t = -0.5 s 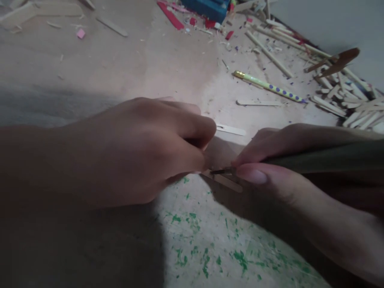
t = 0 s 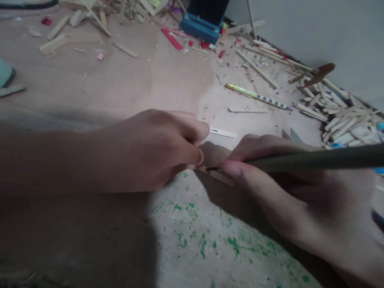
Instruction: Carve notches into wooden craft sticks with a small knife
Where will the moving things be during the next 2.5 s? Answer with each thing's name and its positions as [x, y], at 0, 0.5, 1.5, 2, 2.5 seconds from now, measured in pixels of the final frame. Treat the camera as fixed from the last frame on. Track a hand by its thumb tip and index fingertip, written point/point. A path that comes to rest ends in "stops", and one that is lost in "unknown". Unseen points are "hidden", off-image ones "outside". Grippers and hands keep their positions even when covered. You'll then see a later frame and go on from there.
wooden-handled carving knife: [294, 162] [272, 165] [265, 171] [303, 160] [276, 158]
right hand: [222, 158]/[231, 174] [234, 166]/[230, 174] [222, 176]/[220, 178] [239, 164]/[248, 163] [226, 164]/[229, 163]

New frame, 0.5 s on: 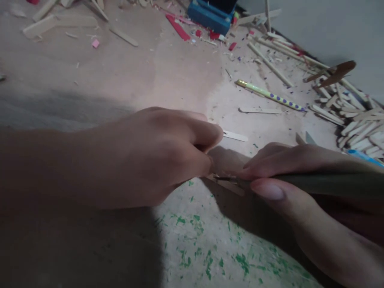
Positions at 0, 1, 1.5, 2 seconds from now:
wooden-handled carving knife: [303, 183] [291, 189] [349, 181] [306, 173]
left hand: [198, 149]/[180, 179] [189, 158]/[182, 182] [187, 154]/[184, 182] [192, 151]/[182, 179]
right hand: [250, 178]/[245, 188] [234, 188]/[232, 191] [261, 179]/[267, 175] [239, 174]/[242, 173]

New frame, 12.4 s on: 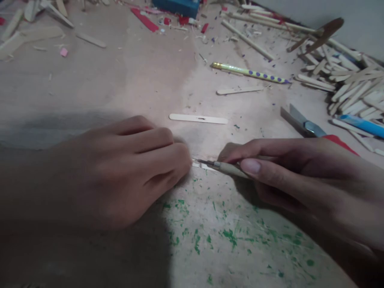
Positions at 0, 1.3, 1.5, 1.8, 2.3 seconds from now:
notched wooden craft stick: [197, 164] [190, 160] stops
left hand: [182, 169]/[168, 180] [180, 161]/[173, 176] [175, 167]/[171, 178] [170, 163]/[170, 175] [169, 166]/[173, 172]

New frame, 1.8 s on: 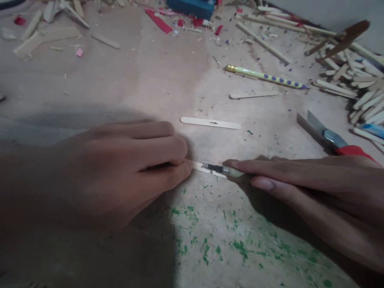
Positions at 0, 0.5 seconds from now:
right hand: [256, 187]/[228, 166] [250, 196]/[231, 162]

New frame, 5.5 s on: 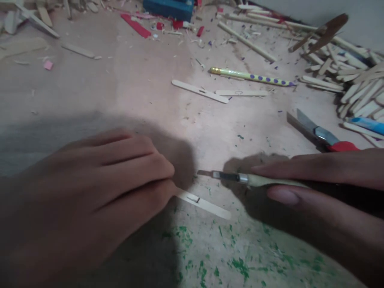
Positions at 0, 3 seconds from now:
wooden-handled carving knife: [273, 182] [216, 172]
notched wooden craft stick: [191, 198] [191, 168]
left hand: [162, 189]/[173, 197] [172, 159]/[172, 173]
right hand: [279, 199]/[267, 170] [247, 166]/[258, 204]

